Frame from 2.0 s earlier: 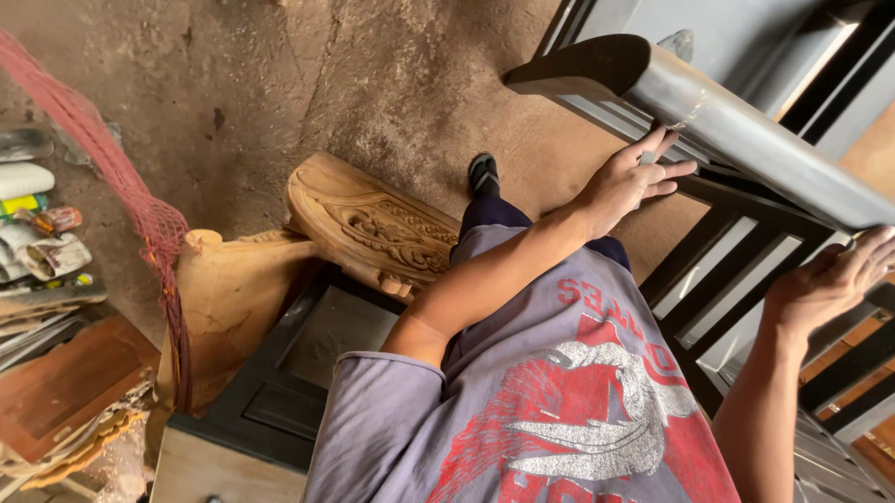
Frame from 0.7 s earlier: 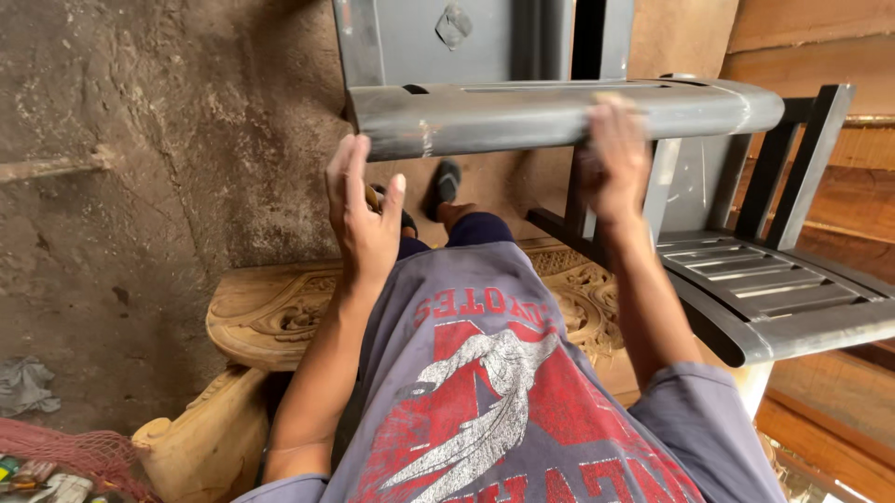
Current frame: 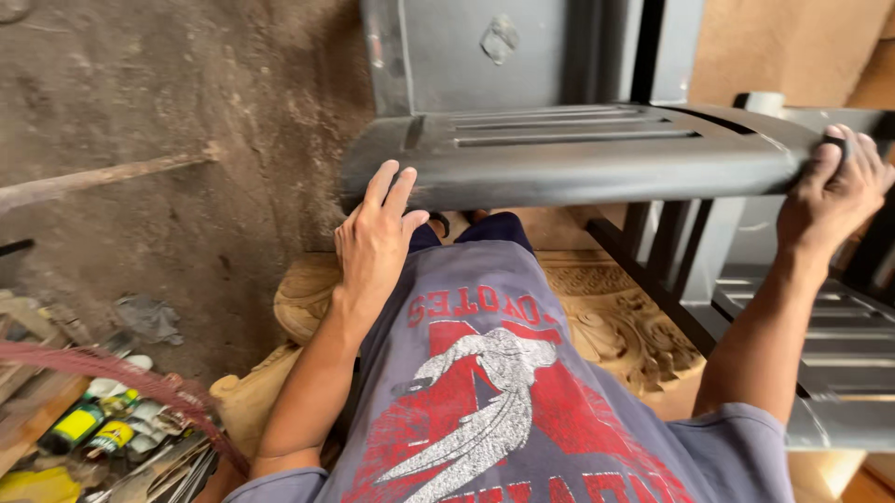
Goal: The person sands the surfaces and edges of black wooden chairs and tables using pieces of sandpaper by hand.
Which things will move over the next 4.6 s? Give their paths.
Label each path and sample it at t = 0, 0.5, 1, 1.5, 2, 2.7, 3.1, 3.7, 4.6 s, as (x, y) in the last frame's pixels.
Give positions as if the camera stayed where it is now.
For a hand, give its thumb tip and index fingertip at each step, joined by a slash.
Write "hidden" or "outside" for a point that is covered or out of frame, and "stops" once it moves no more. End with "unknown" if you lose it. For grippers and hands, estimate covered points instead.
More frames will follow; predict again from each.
gray and yellow sandpaper piece: (834, 145) (695, 173) (404, 254) (393, 226) (400, 218) (382, 225) (400, 215) (408, 210) (394, 219)
left hand: (425, 214)/(409, 169) (404, 176)/(396, 161) (414, 170)/(425, 160) (413, 177)/(424, 170) stops
right hand: (822, 146)/(816, 129) (674, 173)/(709, 156) (392, 255)/(417, 237) (378, 234)/(407, 219) (374, 221)/(406, 214) (362, 222)/(398, 220) (377, 217)/(411, 215) (377, 216)/(411, 213) (379, 226)/(400, 212)

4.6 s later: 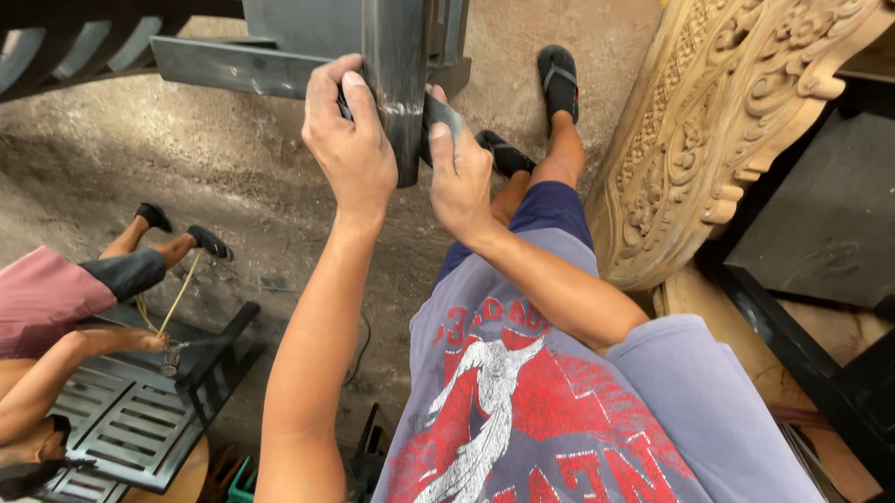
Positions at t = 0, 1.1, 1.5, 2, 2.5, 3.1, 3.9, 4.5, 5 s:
gray and yellow sandpaper piece: (442, 117) outside outside outside outside (513, 31) outside outside outside
left hand: (348, 76)/(355, 60) (346, 62)/(352, 45) (341, 57)/(346, 40) (319, 60)/(304, 33) (311, 47)/(291, 20) (332, 150)/(296, 136) (424, 164)/(343, 168) (397, 124)/(342, 133) (343, 19)/(273, 1)
right hand: (441, 141)/(439, 107) (441, 27)/outside outside outside outside (519, 50)/(476, 8) outside outside outside

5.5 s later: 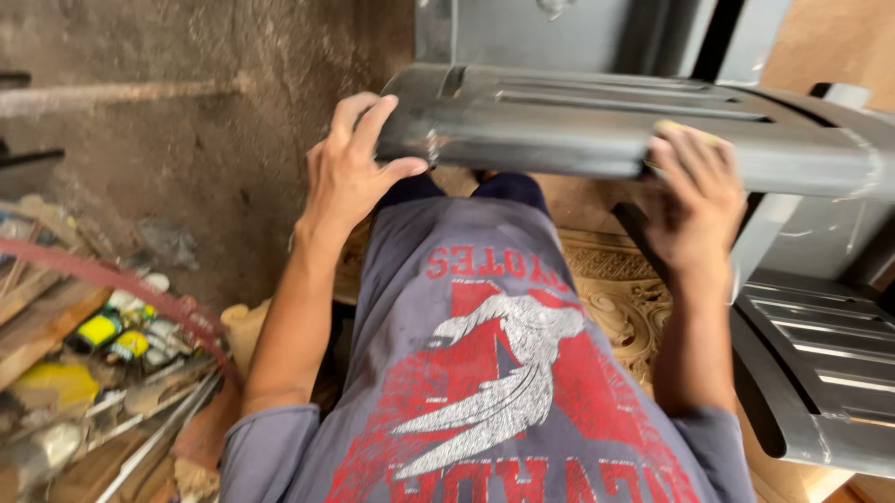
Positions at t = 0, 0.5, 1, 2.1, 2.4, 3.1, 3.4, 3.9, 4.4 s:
gray and yellow sandpaper piece: (682, 148) (624, 144) (432, 135) (427, 108) (501, 108) (687, 108) (451, 104) (627, 125) (698, 146)
left hand: (425, 165)/(391, 98) (400, 146)/(377, 81) (401, 125)/(382, 68) (392, 121)/(381, 64) (398, 118)/(386, 59) (339, 63)/(347, 26) (400, 64)/(402, 13) (579, 172)/(597, 123) (595, 177)/(625, 125)
right hand: (655, 176)/(655, 143) (611, 142)/(609, 120) (439, 157)/(433, 114) (414, 143)/(414, 101) (417, 123)/(416, 91) (646, 107)/(637, 123) (463, 130)/(466, 100) (669, 150)/(667, 122) (694, 188)/(704, 150)

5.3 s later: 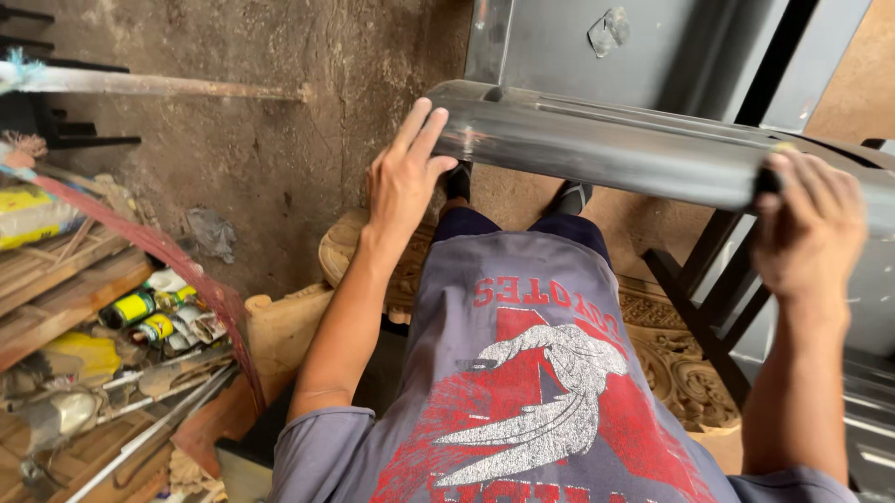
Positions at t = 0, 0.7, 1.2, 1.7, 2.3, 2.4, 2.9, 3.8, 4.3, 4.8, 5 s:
gray and yellow sandpaper piece: (776, 170) (653, 151) (864, 215) outside (789, 232) (792, 231) (689, 206) (458, 286) (427, 295) (436, 295) (417, 230)
left hand: (453, 162)/(438, 109) (436, 158)/(431, 94) (606, 172)/(632, 135) (685, 186)/(712, 155) (688, 182)/(723, 153) (690, 182)/(725, 154) (684, 179)/(705, 153) (420, 133)/(442, 109) (404, 135)/(423, 93) (411, 102)/(422, 77) (378, 152)/(398, 133)
right hand: (755, 180)/(766, 155) (614, 169)/(626, 142) (805, 206)/(864, 208) outside (813, 230)/(837, 235) (810, 223)/(844, 234) (683, 205)/(689, 175) (463, 286)/(454, 284) (434, 285)/(436, 290) (440, 292)/(438, 302) (422, 246)/(426, 231)

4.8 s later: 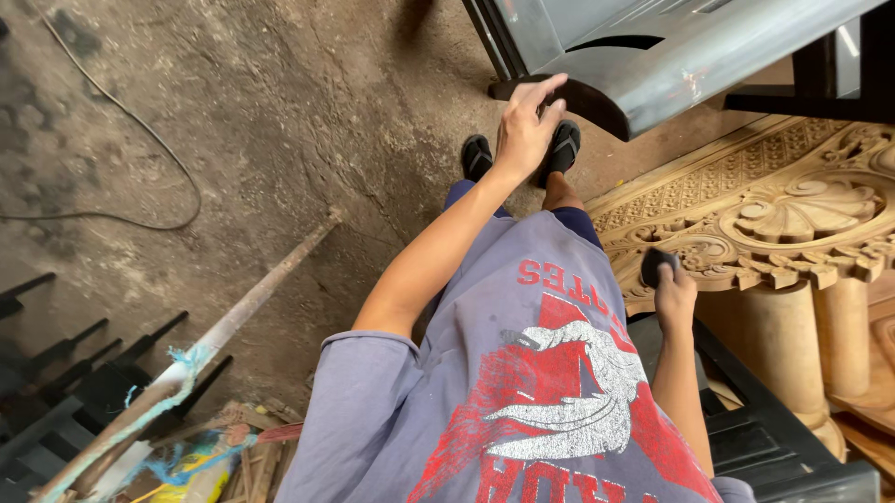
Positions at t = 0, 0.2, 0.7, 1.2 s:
gray and yellow sandpaper piece: (657, 267) (648, 214) (568, 168) outside
left hand: (565, 109)/(564, 79) (585, 170)/(584, 142) (546, 180)/(556, 133) (555, 149)/(535, 130)
right hand: (663, 260)/(661, 272) (671, 221)/(657, 207) (550, 202)/(563, 137) outside

